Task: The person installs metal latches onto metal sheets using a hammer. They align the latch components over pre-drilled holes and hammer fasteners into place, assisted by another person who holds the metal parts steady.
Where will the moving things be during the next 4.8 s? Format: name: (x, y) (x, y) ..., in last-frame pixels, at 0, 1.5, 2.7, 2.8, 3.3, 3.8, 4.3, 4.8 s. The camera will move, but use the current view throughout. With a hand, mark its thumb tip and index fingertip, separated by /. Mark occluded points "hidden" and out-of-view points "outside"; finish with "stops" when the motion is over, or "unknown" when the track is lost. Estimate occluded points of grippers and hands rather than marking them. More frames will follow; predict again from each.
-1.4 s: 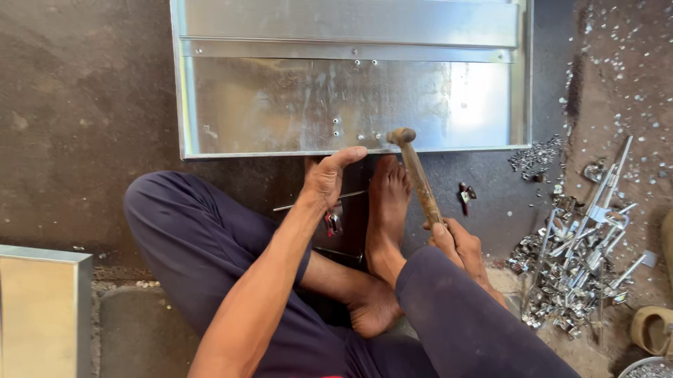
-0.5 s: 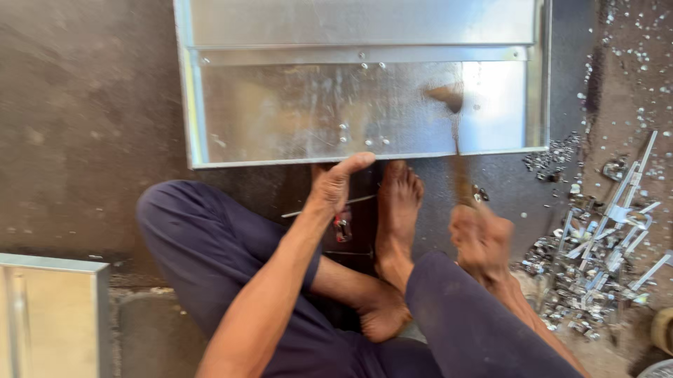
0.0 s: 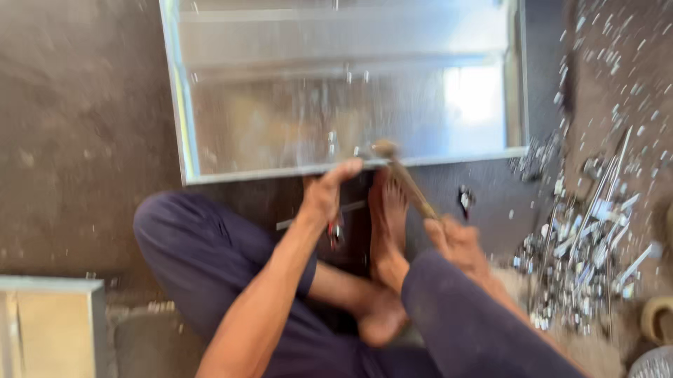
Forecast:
shiny sheet-metal door panel: (347, 65) (404, 53) (454, 53) stops
wooden-handled hammer: (413, 191) (438, 163) (539, 252) stops
small metal latch catch: (466, 196) (466, 196) hidden hidden (467, 184) (473, 178) (468, 176) (468, 188)
left hand: (360, 169)/(344, 145) (373, 159)/(359, 139) (489, 203)/(505, 195) (489, 194)/(498, 193) (465, 189)/(462, 182) (469, 187)/(468, 183) (462, 185)/(464, 182) (462, 189)/(466, 184)
right hand: (415, 213)/(414, 216) (454, 218)/(449, 223) (524, 235)/(522, 229) (554, 202)/(563, 193) (561, 188)/(562, 187) (547, 195)/(546, 192) (475, 189)/(477, 183) (472, 190)/(469, 182)

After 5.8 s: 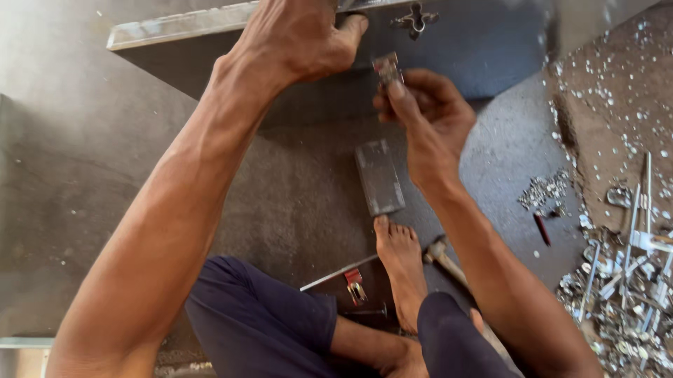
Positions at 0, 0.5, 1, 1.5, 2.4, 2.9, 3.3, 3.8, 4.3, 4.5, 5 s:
shiny sheet-metal door panel: (389, 63) (383, 45) (397, 112) (389, 140) (373, 159) (393, 151) (380, 155) (388, 169) (389, 161) stops
wooden-handled hammer: (454, 270) (454, 270) (454, 270) (458, 281) (462, 294) (488, 300) (424, 251) (421, 249) (513, 250) (543, 223) (504, 310)
small metal latch catch: (387, 69) (346, 27) hidden hidden hidden hidden hidden hidden hidden hidden hidden
left hand: (364, 26)/(350, 7) (336, 30)/outside (351, 147)/(374, 107) (364, 211)/(367, 203) (381, 254)/(376, 242) (373, 256)/(381, 255) (375, 252)/(382, 248) (374, 253)/(376, 245) (370, 249)/(377, 245) (370, 252)/(374, 248) (372, 247)/(375, 243)
right hand: (396, 89)/(401, 75) (353, 42)/(358, 31) (422, 142)/(402, 129) (413, 206)/(408, 204) (472, 300)/(485, 284) (503, 368)/(507, 336) (439, 294)/(441, 301) (444, 287)/(450, 296) (387, 256)/(397, 254) (388, 265)/(391, 260) (523, 349)/(540, 355)

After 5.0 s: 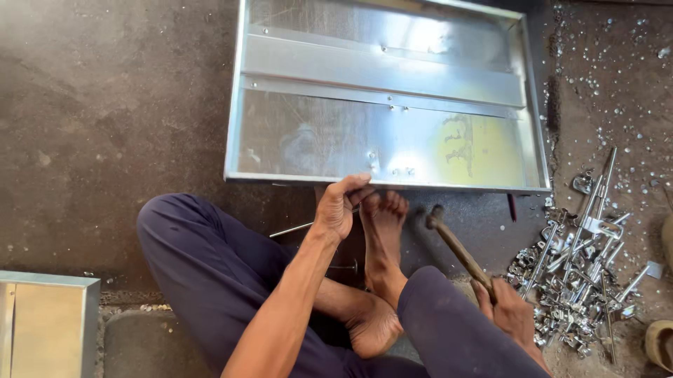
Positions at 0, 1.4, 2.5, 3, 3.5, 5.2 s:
shiny sheet-metal door panel: (387, 86) (401, 64) (400, 77) (401, 78) (401, 79) (427, 101)
wooden-handled hammer: (461, 252) (433, 207) (410, 176) (486, 189) (465, 228) (473, 244)
left hand: (361, 179)/(363, 177) (275, 107)/(262, 125) (305, 130)/(278, 127) (304, 137)/(276, 130) (315, 132)/(269, 109) (332, 194)/(335, 186)
right hand: (474, 283)/(486, 288) (452, 239)/(475, 219) (434, 204)/(433, 216) (452, 201)/(450, 213) (474, 262)/(480, 274) (510, 189)/(492, 182)

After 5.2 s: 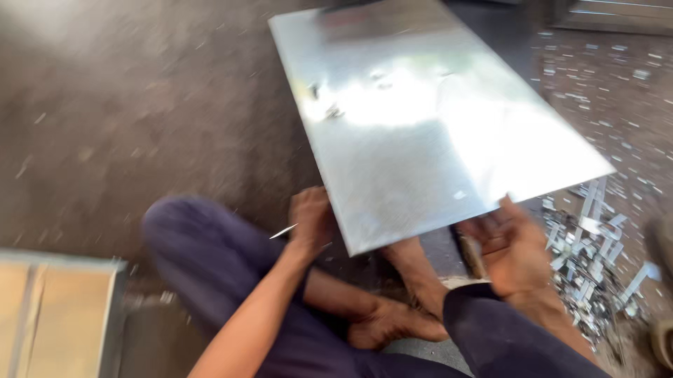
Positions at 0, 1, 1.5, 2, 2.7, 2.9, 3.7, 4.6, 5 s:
shiny sheet-metal door panel: (426, 121) (384, 145) (384, 145) (384, 145) (384, 145) (384, 145) (384, 145) (419, 133) (594, 88)
sliding bolt rod with hasp: (294, 227) (386, 133) (367, 127) (346, 125) (339, 121) (334, 124) (339, 129) (417, 83) (429, 156)
left hand: (331, 204)/(333, 196) (421, 153)/(422, 150) (409, 128)/(409, 131) (363, 136)/(360, 132) (360, 136)/(362, 128) (360, 137)/(361, 131) (364, 138)/(365, 136) (402, 183)/(380, 115) (557, 216)/outside
right hand: (503, 202)/(485, 196) (511, 194)/(507, 189) (519, 187)/(524, 187) (389, 119)/(386, 119) (378, 117)/(380, 117) (377, 134)/(377, 133) (374, 142)/(390, 129) (435, 100)/(427, 84) (544, 116)/(535, 99)

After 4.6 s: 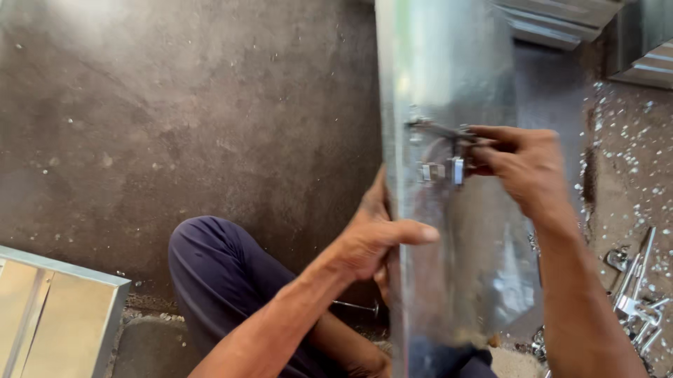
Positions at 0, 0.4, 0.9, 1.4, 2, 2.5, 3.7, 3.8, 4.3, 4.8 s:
shiny sheet-metal door panel: (452, 189) (656, 183) (442, 166) (432, 160) (416, 102) (419, 136) stops
wooden-handled hammer: hidden hidden hidden (493, 293) (491, 291) (489, 290) (475, 200) (469, 204) (516, 240) (529, 214)
sliding bolt rod with hasp: (454, 142) (467, 216) (477, 277) (462, 273) (433, 190) (431, 246) stops
left hand: (427, 240)/(415, 161) (594, 314)/outside (401, 287)/(414, 273) (389, 187)/(406, 184) (380, 115)/(409, 115) (357, 197)/(380, 193) (366, 188)/(384, 186) (366, 189)/(383, 187) (369, 191)/(385, 190) (374, 202)/(388, 201)
right hand: (477, 147)/(471, 128) (602, 179)/(593, 157) (477, 218)/(449, 202) (457, 221)/(437, 212) (420, 163)/(442, 150) (490, 316)/(505, 311) (469, 247)/(462, 250) (465, 247)/(458, 259) (420, 271)/(416, 262) (492, 270)/(510, 257)

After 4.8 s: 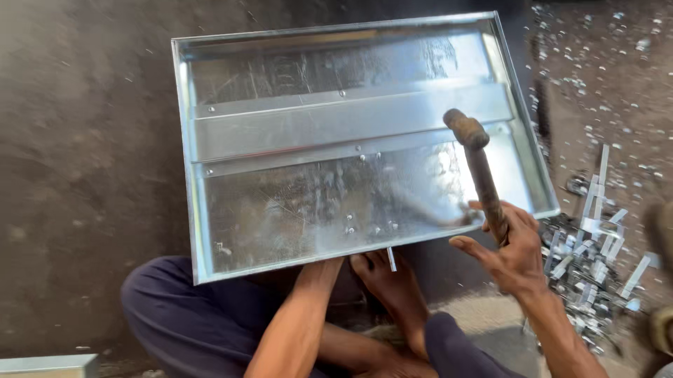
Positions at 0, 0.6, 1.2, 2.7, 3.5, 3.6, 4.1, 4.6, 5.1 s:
shiny sheet-metal door panel: (355, 131) (372, 133) (365, 118) (386, 139) (84, 189) outside outside outside outside
wooden-handled hammer: (484, 184) (503, 183) (449, 153) (430, 237) outside outside hidden hidden hidden
left hand: (334, 198)/(349, 193) (353, 209)/(365, 205) (369, 231)/(393, 162) (361, 226)/(395, 169) outside outside outside outside outside
right hand: (464, 243)/(478, 225) (484, 226)/(499, 222) (461, 217)/(462, 221) (403, 271)/(402, 261) (329, 245)/(333, 240) (267, 246)/(269, 241) outside (77, 293)/(58, 298) (83, 297)/(56, 297)

